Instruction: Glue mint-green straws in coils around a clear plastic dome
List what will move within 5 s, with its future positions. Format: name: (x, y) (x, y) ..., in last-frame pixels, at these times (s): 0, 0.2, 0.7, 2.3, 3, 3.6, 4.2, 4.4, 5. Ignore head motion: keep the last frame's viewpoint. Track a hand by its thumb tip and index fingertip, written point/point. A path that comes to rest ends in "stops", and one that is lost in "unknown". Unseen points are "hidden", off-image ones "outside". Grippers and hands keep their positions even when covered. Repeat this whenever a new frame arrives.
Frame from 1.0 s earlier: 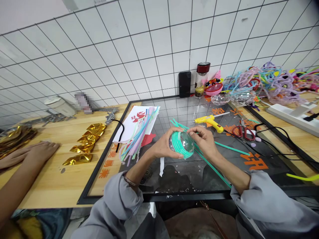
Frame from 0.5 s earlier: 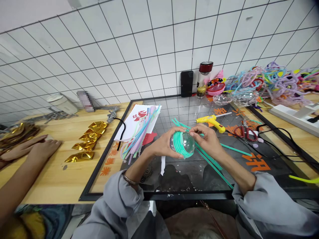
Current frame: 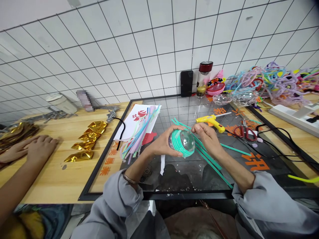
clear plastic dome with mint-green coils: (182, 143) (179, 136) (178, 132) hidden (181, 136) (172, 129) (178, 133) (178, 132) (180, 133)
left hand: (183, 158)/(184, 131) (178, 148)/(176, 123) (176, 139)/(174, 120) unknown
right hand: (194, 126)/(193, 133) (195, 128)/(188, 121) (183, 139)/(182, 124) (186, 153)/(185, 123) (185, 152)/(173, 131) (199, 141)/(187, 126) (192, 130)/(183, 121) (195, 126)/(183, 122) (197, 125)/(182, 125)

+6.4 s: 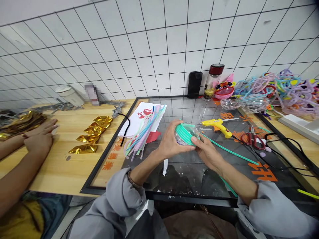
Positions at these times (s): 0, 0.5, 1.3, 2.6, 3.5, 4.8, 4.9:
clear plastic dome with mint-green coils: (186, 135) (187, 139) (189, 142) (187, 145) (187, 149) stops
left hand: (195, 149)/(184, 124) (190, 158)/(190, 129) (190, 158)/(193, 135) (187, 163)/(194, 135) (187, 164)/(196, 138) (185, 166)/(195, 140) (185, 167)/(196, 140)
right hand: (191, 137)/(186, 131) (187, 148)/(187, 128) (185, 151)/(190, 128) (185, 154)/(186, 132) (197, 141)/(192, 138) (198, 138)/(195, 135) (197, 136)/(195, 132)

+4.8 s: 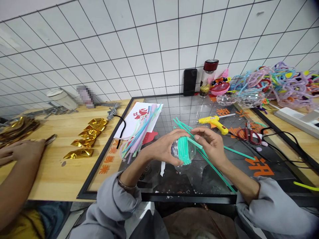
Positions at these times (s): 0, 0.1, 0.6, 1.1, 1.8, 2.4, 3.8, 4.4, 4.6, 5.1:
clear plastic dome with mint-green coils: (183, 150) (183, 150) (182, 151) (183, 152) (183, 152) (183, 150) (182, 143) stops
yellow hot glue gun: (214, 121) (214, 121) (214, 121) (214, 121) (214, 121) (214, 121) (213, 121) (206, 118) stops
left hand: (182, 166)/(192, 138) (182, 166)/(192, 138) (179, 166)/(193, 137) (179, 167)/(194, 140) (178, 166)/(195, 138) (181, 167)/(195, 137) (184, 156)/(184, 129) stops
right hand: (194, 137)/(191, 133) (193, 135)/(191, 131) (190, 136)/(186, 135) (190, 134)/(187, 136) (190, 136)/(189, 136) (189, 135)/(188, 136) (209, 125)/(218, 122) (205, 126)/(211, 119) (203, 127)/(209, 121) (206, 127)/(209, 122)

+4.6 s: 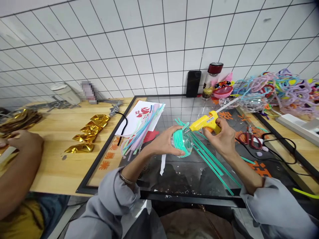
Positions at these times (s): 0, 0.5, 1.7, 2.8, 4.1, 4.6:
right hand: (205, 128)/(210, 123) (207, 128)/(210, 125) (210, 128)/(214, 126) stops

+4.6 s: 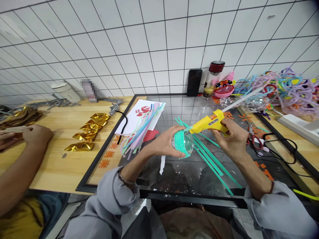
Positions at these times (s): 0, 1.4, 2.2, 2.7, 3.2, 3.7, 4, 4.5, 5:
right hand: (212, 128)/(217, 127) (209, 124)/(215, 127) (194, 132)/(186, 130) (197, 137)/(190, 136) (195, 139)/(188, 139) (193, 140)/(187, 141) (193, 141)/(186, 142) stops

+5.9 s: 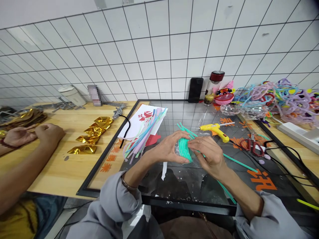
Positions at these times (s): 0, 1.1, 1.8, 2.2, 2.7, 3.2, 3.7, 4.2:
left hand: (189, 165)/(191, 140) (187, 162)/(190, 141) (187, 165)/(190, 140) (187, 168)/(190, 138) (188, 167)/(188, 137) (188, 160)/(188, 136) (186, 158)/(184, 134) (187, 163)/(187, 138)
right hand: (195, 148)/(187, 148) (190, 152)/(188, 145) (185, 154)/(188, 130) (186, 152)/(189, 130) (185, 151)/(187, 131) (190, 146)/(193, 130) (203, 129)/(201, 133) (205, 132)/(203, 136)

